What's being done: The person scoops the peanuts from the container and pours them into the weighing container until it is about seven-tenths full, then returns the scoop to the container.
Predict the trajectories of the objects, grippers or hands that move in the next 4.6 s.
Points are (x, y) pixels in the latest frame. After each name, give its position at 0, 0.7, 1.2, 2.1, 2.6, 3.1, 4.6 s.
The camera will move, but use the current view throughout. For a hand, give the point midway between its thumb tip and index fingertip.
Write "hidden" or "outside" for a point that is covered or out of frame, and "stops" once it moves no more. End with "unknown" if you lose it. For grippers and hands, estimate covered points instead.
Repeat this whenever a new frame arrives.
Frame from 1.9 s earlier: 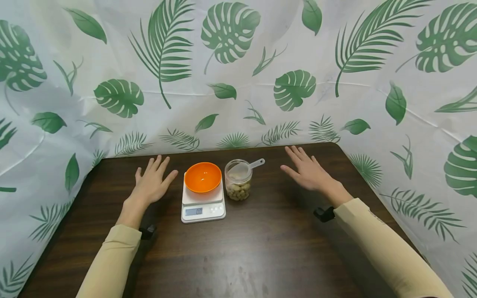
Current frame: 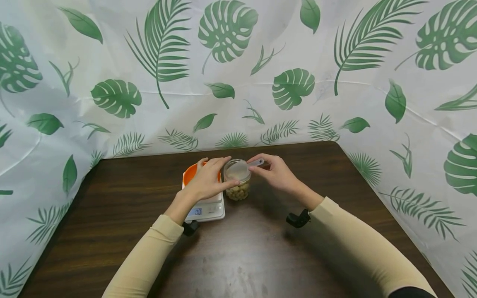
right hand: (257, 166) (260, 156) (256, 156) (249, 165) (247, 166) (248, 162) (250, 161)

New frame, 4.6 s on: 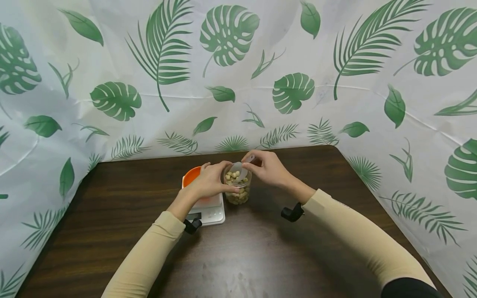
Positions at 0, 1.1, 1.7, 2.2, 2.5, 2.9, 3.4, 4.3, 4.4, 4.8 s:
translucent plastic scoop: (241, 169) (245, 166) (245, 167) (246, 166) (246, 166) (247, 166) (245, 165) (246, 164) stops
scoopful of peanuts: (233, 175) (234, 172) (234, 172) (234, 172) (234, 171) (235, 170) (232, 168) (233, 166) stops
left hand: (244, 177) (243, 177) (243, 177) (243, 177) (243, 176) (243, 176) (241, 175) (241, 175) (241, 174) (230, 173)
right hand: (250, 164) (261, 159) (261, 162) (264, 160) (265, 160) (267, 160) (264, 159) (266, 158) stops

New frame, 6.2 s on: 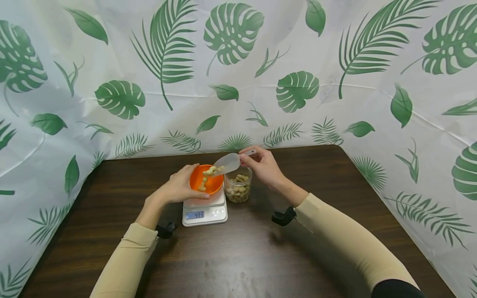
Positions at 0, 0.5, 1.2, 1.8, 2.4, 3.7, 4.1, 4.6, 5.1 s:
translucent plastic scoop: (230, 162) (232, 160) (247, 154) (251, 155) (248, 161) (242, 171) (239, 171) (239, 168) (241, 166)
scoopful of peanuts: (210, 174) (205, 187) (205, 187) (205, 187) hidden hidden hidden hidden hidden
left hand: (213, 178) (213, 179) (213, 178) (225, 173) (238, 173) (244, 175) stops
right hand: (248, 155) (252, 152) (267, 145) (270, 145) (262, 150) (246, 167) (245, 167) (247, 162) (254, 159)

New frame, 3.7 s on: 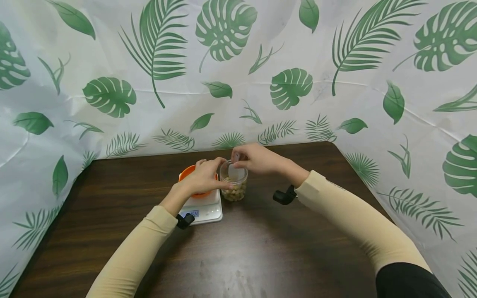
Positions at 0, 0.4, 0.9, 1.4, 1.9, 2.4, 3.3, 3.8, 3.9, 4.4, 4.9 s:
translucent plastic scoop: (236, 170) (234, 170) (233, 167) (235, 164) (237, 163) (238, 164) (242, 162) (243, 162) (243, 162) (246, 161) (248, 159)
scoopful of peanuts: hidden hidden (226, 173) (227, 172) (227, 170) (227, 169) (229, 167) (229, 166) (229, 166) (231, 164) (232, 163)
right hand: (241, 165) (239, 165) (241, 160) (248, 158) (251, 157) (253, 156) (261, 157) (264, 157) (264, 157) (268, 157) (270, 155)

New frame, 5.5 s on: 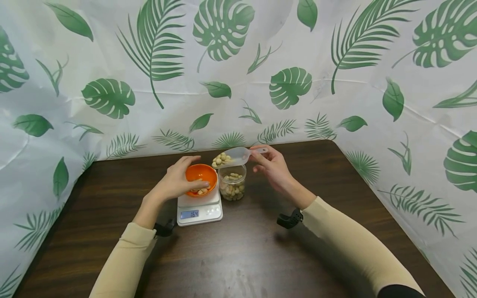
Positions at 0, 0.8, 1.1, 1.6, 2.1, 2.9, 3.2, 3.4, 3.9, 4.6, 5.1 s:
translucent plastic scoop: (238, 156) (227, 158) (224, 160) (221, 161) (225, 158) (239, 154) (239, 158) (238, 161) (236, 166) (233, 170) (231, 172)
scoopful of peanuts: (221, 160) (211, 163) (209, 165) (201, 175) (198, 182) hidden hidden hidden hidden hidden hidden
left hand: (213, 170) (205, 178) (204, 179) (204, 179) (204, 178) (208, 174) (215, 171) (221, 170) (233, 170) (239, 173) (239, 173)
right hand: (260, 150) (247, 152) (244, 153) (240, 153) (244, 150) (258, 146) (256, 148) (252, 150) (246, 156) (239, 166) (237, 167)

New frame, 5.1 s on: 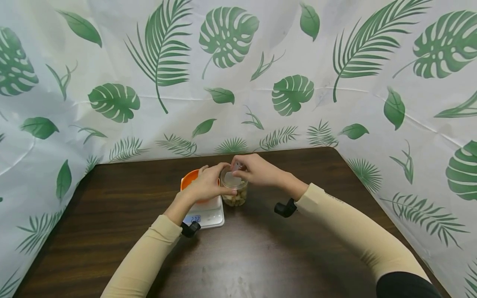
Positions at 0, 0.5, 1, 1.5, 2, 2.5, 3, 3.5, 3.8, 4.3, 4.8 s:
translucent plastic scoop: (233, 176) (231, 176) (235, 171) (239, 167) (242, 165) (243, 166) (245, 167) (246, 164) (241, 160) (234, 160) (231, 163)
scoopful of peanuts: hidden hidden hidden (227, 175) (227, 173) (227, 174) (228, 172) (228, 169) (224, 166) (217, 167) (216, 171)
left hand: (241, 178) (242, 178) (241, 178) (241, 178) (241, 178) (241, 178) (241, 178) (237, 176) (230, 177) (218, 179) (209, 182)
right hand: (240, 172) (240, 171) (248, 164) (256, 158) (261, 157) (262, 159) (265, 160) (266, 157) (262, 154) (255, 154) (249, 155)

